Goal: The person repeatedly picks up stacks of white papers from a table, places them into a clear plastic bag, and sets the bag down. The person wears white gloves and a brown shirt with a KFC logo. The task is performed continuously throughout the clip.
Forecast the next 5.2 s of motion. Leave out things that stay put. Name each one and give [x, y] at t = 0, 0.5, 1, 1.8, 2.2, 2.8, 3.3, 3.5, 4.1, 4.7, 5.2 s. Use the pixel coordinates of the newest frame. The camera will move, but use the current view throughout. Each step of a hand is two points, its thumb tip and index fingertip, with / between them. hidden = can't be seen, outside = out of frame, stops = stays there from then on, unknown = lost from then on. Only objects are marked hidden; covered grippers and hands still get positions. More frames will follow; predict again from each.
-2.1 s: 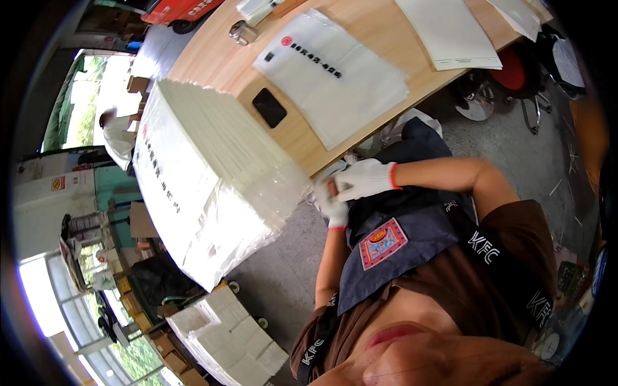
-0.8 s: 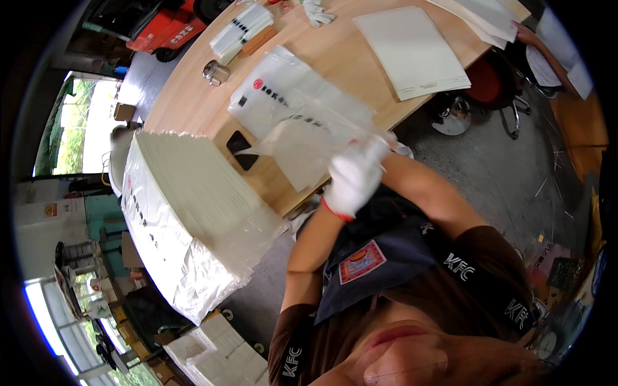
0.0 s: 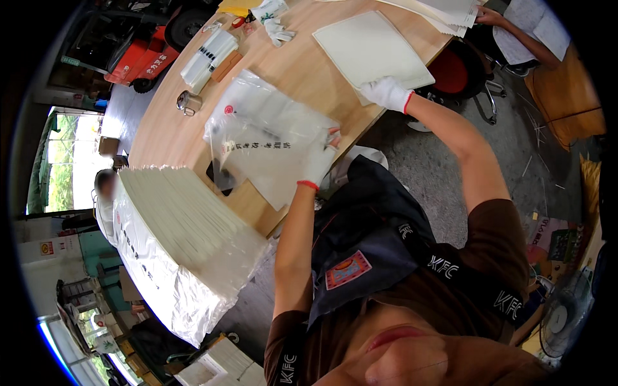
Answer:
clear printed plastic bag: [270, 154] [254, 174] [269, 179] [260, 163] [295, 187] [292, 174] [257, 179] [179, 248] [150, 271] stops
white paper sheet: [372, 53] [347, 133] [302, 129] [288, 169] [303, 197] [285, 165] [250, 172] [162, 235] [143, 262] stops
clear printed plastic bag: [266, 108] [266, 108] [266, 108] [266, 108] [266, 108] [266, 108] [266, 108] [266, 108] [266, 108] [260, 140] [253, 154]
left hand: [337, 139]/[337, 130] [319, 157]/[316, 145] [226, 161]/[233, 141] [317, 170]/[314, 157] [298, 240]/[295, 242] [314, 256]/[311, 258] [298, 232]/[288, 233] [196, 331]/[187, 326] [262, 271]/[259, 265] [292, 146]/[293, 148] [264, 138]/[261, 134]
right hand: [370, 93]/[371, 90] [379, 128]/[368, 128] [371, 160]/[370, 144] [327, 187]/[318, 177] [361, 186]/[363, 182] [385, 204]/[393, 204] [329, 188]/[317, 190] [244, 202]/[237, 197] [278, 239]/[293, 245] [307, 150]/[311, 157] [299, 143]/[295, 140]

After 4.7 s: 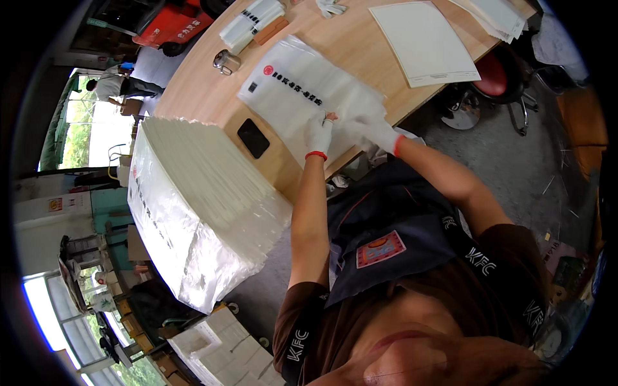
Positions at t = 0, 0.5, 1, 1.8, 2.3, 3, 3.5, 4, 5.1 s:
clear printed plastic bag: [311, 99] [307, 109] [322, 110] [314, 131] [341, 132] [308, 134] [310, 123] [344, 152] [319, 142]
white paper sheet: [423, 43] [423, 43] [423, 43] [413, 87] [410, 94] [370, 134] [337, 132] [353, 164] [315, 132]
left hand: [334, 115]/[334, 118] [312, 100]/[308, 95] [353, 130]/[351, 120] [376, 114]/[378, 117] [407, 137]/[392, 108] [378, 174]/[376, 154] [371, 145]/[374, 135] [322, 196]/[319, 196] [338, 198]/[328, 202]
right hand: [351, 121]/[353, 129] [348, 110]/[342, 108] [356, 142]/[349, 129] [435, 126]/[436, 106] [413, 116]/[412, 111] [408, 140]/[404, 135] [372, 160]/[364, 141] [394, 139]/[400, 125] [377, 160]/[366, 153]

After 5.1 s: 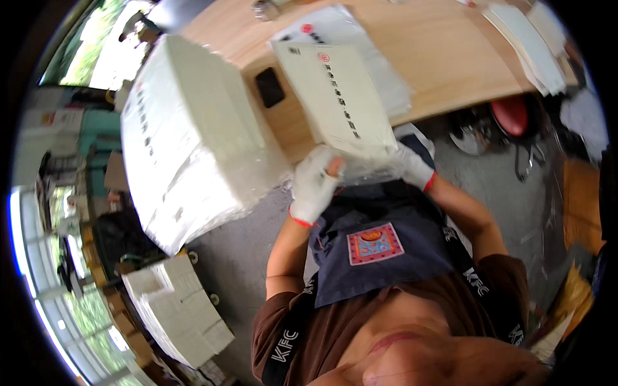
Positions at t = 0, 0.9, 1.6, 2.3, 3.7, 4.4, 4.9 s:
clear printed plastic bag: [340, 108] [155, 149] stops
white paper sheet: [338, 98] [152, 137] stops
stack of white papers: [526, 46] [526, 46] [526, 46] [529, 54] [473, 51] stops
black swivel stool: hidden hidden hidden hidden hidden [352, 275] [362, 255]
left hand: [344, 166]/[332, 166] [263, 188]/[273, 190] [423, 79]/[423, 82] [491, 40]/[490, 49] [423, 53]/[427, 55] [339, 311]/[349, 308] [379, 294]/[382, 283]
right hand: [386, 146]/[377, 137] [322, 186]/[333, 186] [440, 145]/[437, 151] [541, 97]/[534, 94] [458, 118]/[451, 118] [421, 136]/[415, 142] [405, 94]/[401, 99]

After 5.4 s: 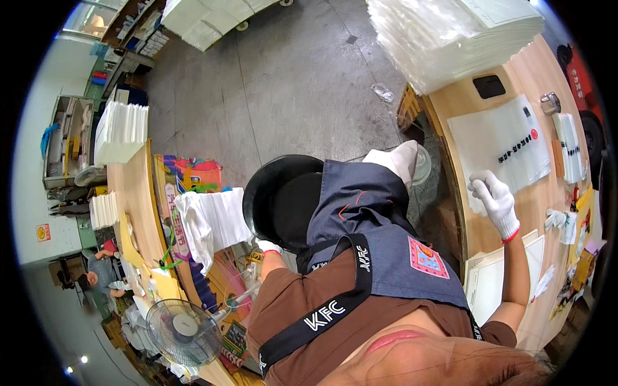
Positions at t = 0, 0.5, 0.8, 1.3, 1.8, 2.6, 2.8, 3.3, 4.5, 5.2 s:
black swivel stool: [285, 201] [277, 197] [314, 191] hidden hidden hidden hidden hidden hidden hidden
clear printed plastic bag: [500, 152] [500, 152] [500, 152] [505, 155] [510, 155] [509, 165] [510, 153] [512, 153] [513, 161] [512, 149]
white paper sheet: hidden hidden hidden hidden hidden hidden hidden hidden [498, 262] [517, 206]
left hand: [258, 229]/[265, 229] [231, 195]/[223, 193] [406, 139]/[416, 130] [480, 171]/[479, 168] [482, 169]/[482, 170] [513, 164]/[505, 166] [501, 182]/[493, 182] [505, 189]/[508, 191] [491, 212]/[491, 218] [536, 141]/[543, 145]
right hand: [479, 184]/[475, 183] [468, 206]/[466, 202] [460, 231]/[460, 227] [463, 194]/[454, 191] [492, 178]/[491, 183] [480, 197]/[474, 202] [495, 188]/[489, 191] [499, 201]/[488, 198] [458, 268]/[464, 273] [467, 235]/[471, 243]

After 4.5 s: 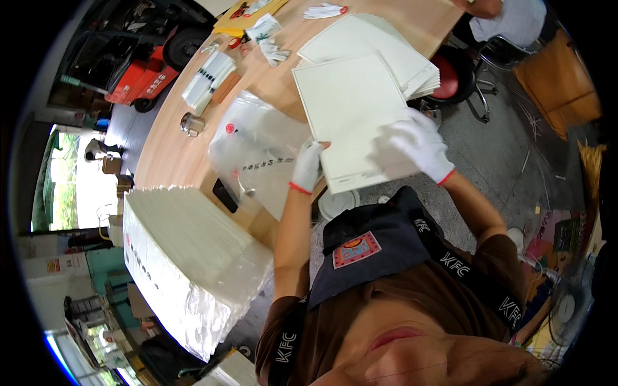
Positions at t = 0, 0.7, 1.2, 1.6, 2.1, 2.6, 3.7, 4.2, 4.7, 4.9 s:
clear printed plastic bag: [266, 172] [256, 174] [247, 159] [257, 196] [279, 211] [157, 288] stops
white paper sheet: [355, 121] [291, 172] [281, 170] [268, 199] [281, 205] [150, 279] stops
clear printed plastic bag: [259, 121] [259, 121] [259, 121] [259, 121] [259, 121] [259, 121] [259, 121] [268, 154] [267, 162] [276, 162]
left hand: [323, 143]/[327, 135] [230, 178]/[226, 156] [331, 182]/[337, 168] [338, 200]/[337, 191] [319, 267]/[317, 272] [308, 241]/[310, 239] [295, 240]/[288, 235] [294, 162]/[293, 164] [268, 151]/[265, 145] [337, 172]/[338, 163]
right hand: [392, 146]/[391, 132] [359, 167]/[363, 156] [305, 152]/[308, 149] [339, 174]/[335, 161] [385, 210]/[391, 206] [369, 167]/[371, 166] [288, 250]/[298, 252] [305, 164]/[308, 173] [302, 154]/[308, 157] [290, 176]/[286, 171]

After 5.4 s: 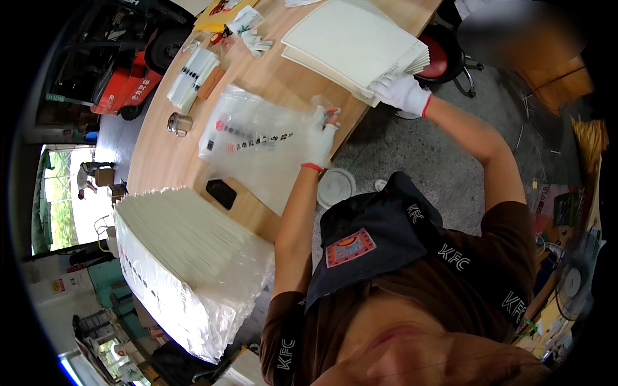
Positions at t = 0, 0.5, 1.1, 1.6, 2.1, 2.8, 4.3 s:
clear printed plastic bag: [270, 145] [251, 162] [252, 191] [247, 156] [287, 173] [293, 172] [169, 292]
white paper sheet: [355, 41] [345, 119] [306, 161] [291, 149] [305, 179] [289, 163] [158, 283]
left hand: [335, 115]/[337, 112] [316, 142]/[320, 133] [213, 178]/[219, 149] [311, 162]/[315, 149] [309, 209]/[308, 208] [321, 252]/[319, 254] [298, 169]/[291, 166]
right hand: [379, 95]/[376, 86] [387, 118]/[374, 118] [363, 160]/[363, 148] [306, 156]/[301, 151] [342, 150]/[342, 144] [386, 189]/[392, 182] [322, 215]/[333, 221]

